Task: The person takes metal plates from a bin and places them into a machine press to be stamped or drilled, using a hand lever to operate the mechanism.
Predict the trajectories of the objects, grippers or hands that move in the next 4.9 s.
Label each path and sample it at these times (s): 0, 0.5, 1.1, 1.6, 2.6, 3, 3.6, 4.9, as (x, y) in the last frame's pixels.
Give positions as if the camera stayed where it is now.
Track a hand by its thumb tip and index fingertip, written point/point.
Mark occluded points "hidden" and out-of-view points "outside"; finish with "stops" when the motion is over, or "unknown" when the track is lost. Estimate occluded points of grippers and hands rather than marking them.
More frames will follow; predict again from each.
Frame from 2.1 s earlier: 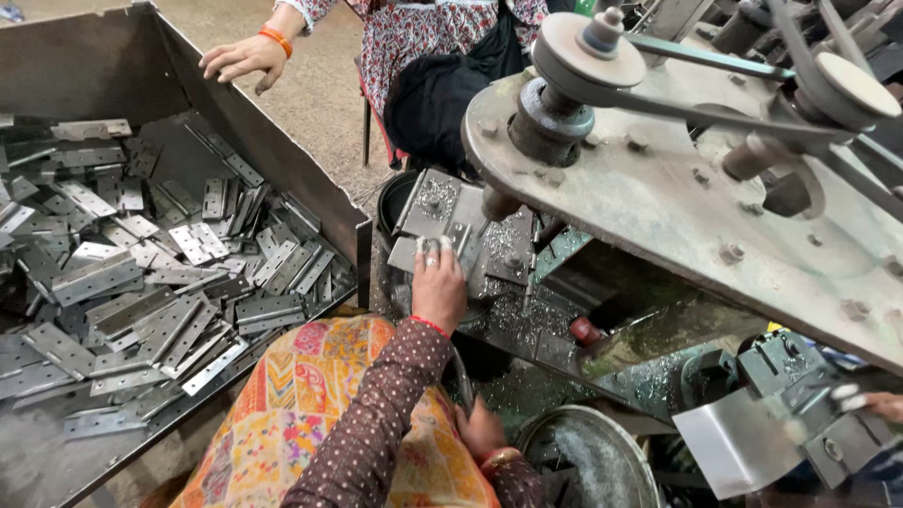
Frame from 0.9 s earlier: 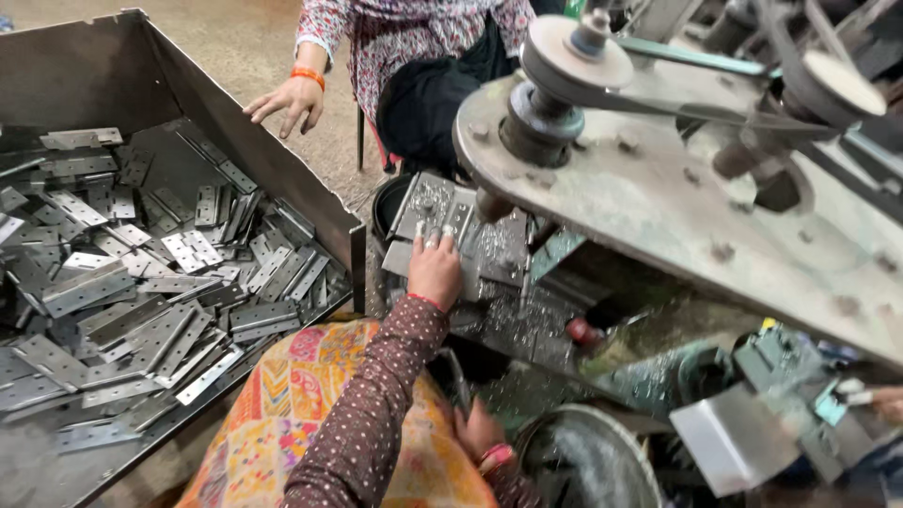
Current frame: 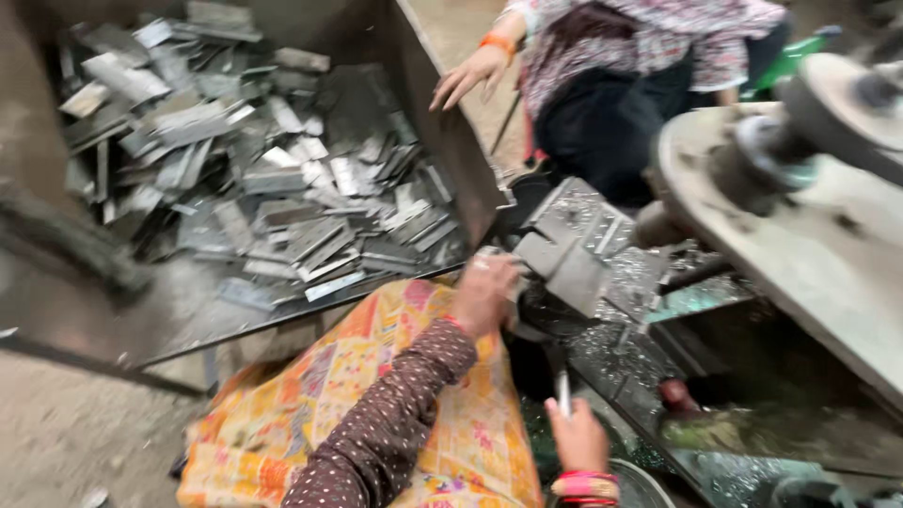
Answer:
bent metal hand lever: (563, 388) (565, 395) (556, 388) (550, 375) (550, 378) (531, 392) stops
steel hinge plate: (316, 240) (317, 242) (318, 244) (476, 199) (579, 287) (580, 272) (582, 266) (594, 261)
left hand: (508, 278)/(515, 262) (347, 236)/(333, 214) (315, 254)/(317, 248) (468, 205)/(474, 183) (564, 313)/(568, 285) (572, 288)/(572, 273) (572, 281)/(574, 263) (576, 284)/(576, 270)
right hand: (552, 402)/(568, 411) (548, 417)/(570, 416) (541, 406)/(568, 397) (538, 399)/(560, 405) (531, 401)/(560, 405) (517, 412)/(539, 409) (518, 412)/(538, 414) (519, 415)/(538, 417)

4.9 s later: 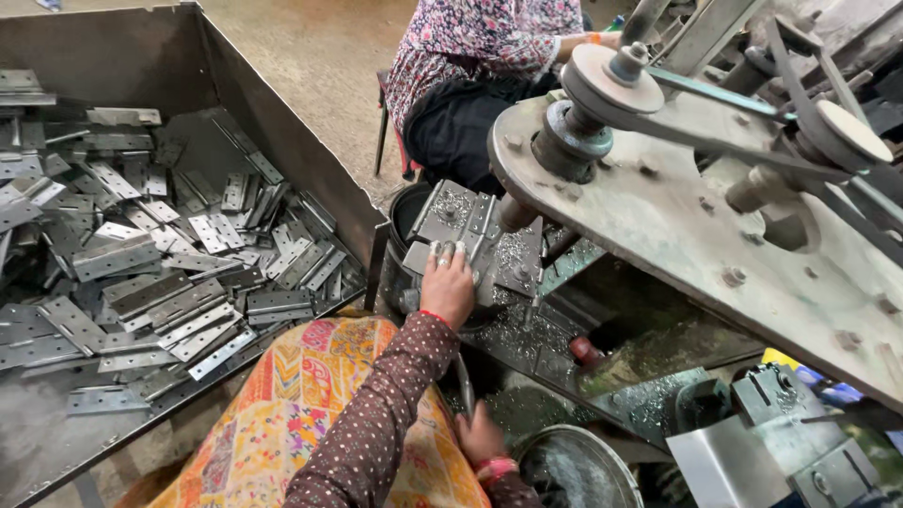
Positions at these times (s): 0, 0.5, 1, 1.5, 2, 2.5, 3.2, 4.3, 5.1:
steel hinge plate: (473, 247) (471, 239) (473, 240) (476, 231) (481, 225) (466, 285) (442, 260) (469, 250) (474, 242)
left hand: (464, 274)/(461, 260) (466, 268)/(463, 254) (467, 272)/(464, 260) (471, 262)/(468, 254) (475, 256)/(474, 247) (463, 321)/(463, 294) (432, 284)/(435, 259) (463, 270)/(459, 251) (468, 267)/(469, 250)

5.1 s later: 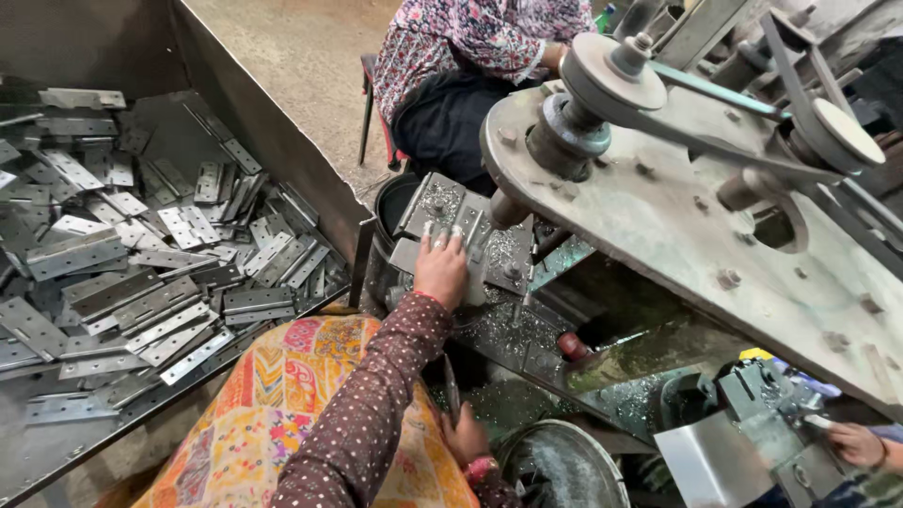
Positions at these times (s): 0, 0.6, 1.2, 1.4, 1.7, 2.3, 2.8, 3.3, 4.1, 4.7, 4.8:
bent metal hand lever: (451, 388) (471, 387) (482, 383) (482, 383) (484, 385) (464, 384) (465, 375) (470, 369) (471, 375) stops
steel hinge plate: (468, 234) (480, 232) (477, 217) stops
steel hinge plate: (258, 305) (258, 305) (239, 310) (234, 312) (250, 301) (410, 218) (444, 271) (475, 266) (467, 272) (474, 256) (476, 250)
left hand: (462, 259)/(463, 242) (481, 267)/(477, 257) (267, 312)/(268, 309) (270, 312)/(273, 309) (289, 301)/(291, 303) (400, 251)/(405, 232) (440, 290)/(422, 254) (465, 293)/(459, 280) (467, 316)/(478, 291) (464, 272)/(461, 261) (463, 268)/(459, 257)
right hand: (444, 410)/(461, 405) (453, 416)/(469, 420) (471, 409)/(485, 417) (471, 410)/(484, 415) (473, 411)/(486, 418) (457, 411)/(472, 414) (458, 401)/(480, 404) (459, 393)/(482, 397) (459, 396)/(480, 396) (461, 398)/(483, 401) (456, 403)/(476, 398)

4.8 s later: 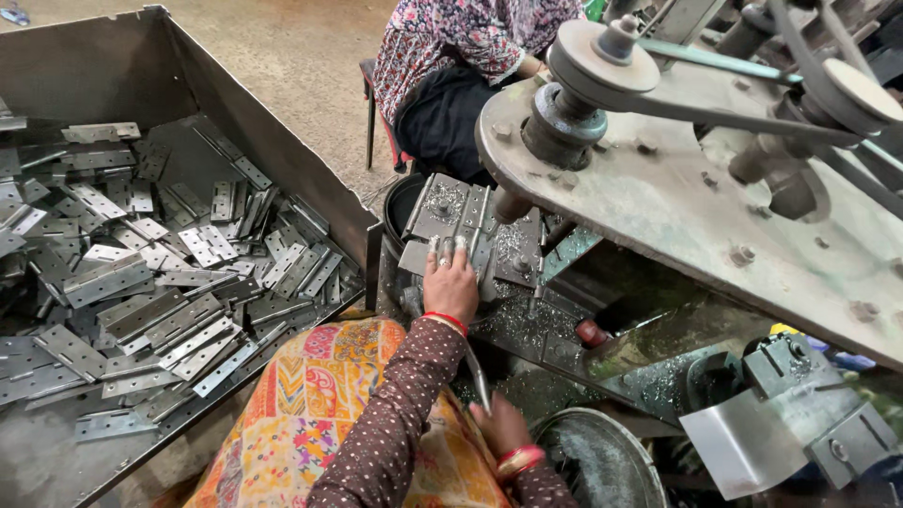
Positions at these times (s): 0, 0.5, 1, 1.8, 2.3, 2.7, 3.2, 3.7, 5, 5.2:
steel hinge plate: (474, 254) (471, 243) (474, 240) (475, 225) (478, 304) (462, 267) (456, 272) (467, 271) (472, 248) (478, 244)
left hand: (466, 271)/(462, 261) (463, 265)/(460, 257) (464, 266)/(464, 262) (469, 256)/(469, 249) (470, 323)/(471, 307) (475, 292)/(477, 280) (464, 310)/(460, 282) (459, 294)/(458, 274) (463, 274)/(460, 260) (468, 267)/(464, 252)

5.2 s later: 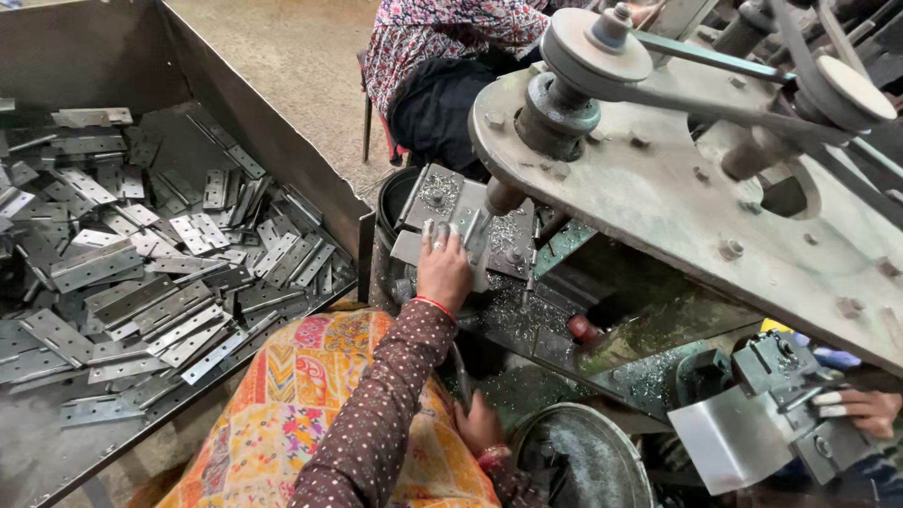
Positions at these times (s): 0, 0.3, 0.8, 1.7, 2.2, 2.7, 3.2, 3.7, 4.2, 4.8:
bent metal hand lever: (463, 377) (468, 374) (466, 373) (483, 384) (497, 389) (483, 378) (471, 369) stops
steel hinge plate: (471, 234) (469, 233) (466, 220) (466, 207) stops
steel hinge plate: (285, 260) (285, 260) (285, 260) (285, 260) (264, 258) (267, 280) (447, 260) (459, 244) (466, 238) (461, 228)
left hand: (462, 257)/(457, 242) (458, 261)/(455, 248) (455, 256)/(455, 245) (272, 273)/(265, 261) (272, 277)/(272, 266) (277, 289)/(274, 272) (446, 288)/(435, 259) (453, 272)/(449, 253) (455, 263)/(453, 257) (456, 258)/(454, 249)
right hand: (455, 400)/(473, 392) (462, 401)/(485, 398) (462, 399)/(484, 397) (472, 411)/(489, 415) (481, 412)/(494, 416) (473, 405)/(488, 408) (464, 397)/(487, 397) (459, 391)/(482, 391) (462, 399)/(482, 396) (460, 398)/(480, 397)

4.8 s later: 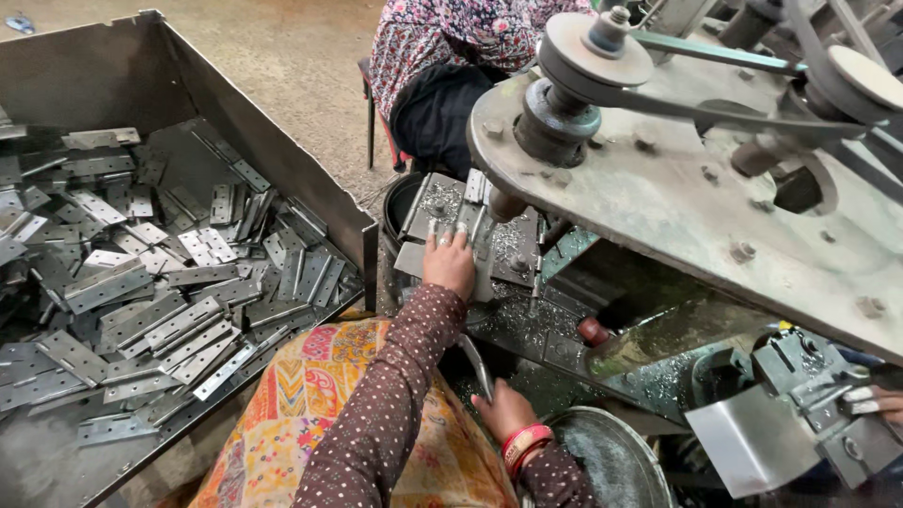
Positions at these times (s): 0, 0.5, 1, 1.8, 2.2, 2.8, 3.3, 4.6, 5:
steel hinge plate: (471, 230) (477, 219) (477, 225) (444, 264) (475, 270) (472, 256) (472, 245) (478, 215) (482, 218)
left hand: (467, 260)/(465, 251) (469, 254)/(470, 245) (470, 265)/(468, 261) (461, 287)/(463, 261) (471, 288)/(462, 267) (467, 269)/(463, 257) (467, 268)/(465, 256) (478, 249)/(476, 242) (434, 273)/(433, 256)

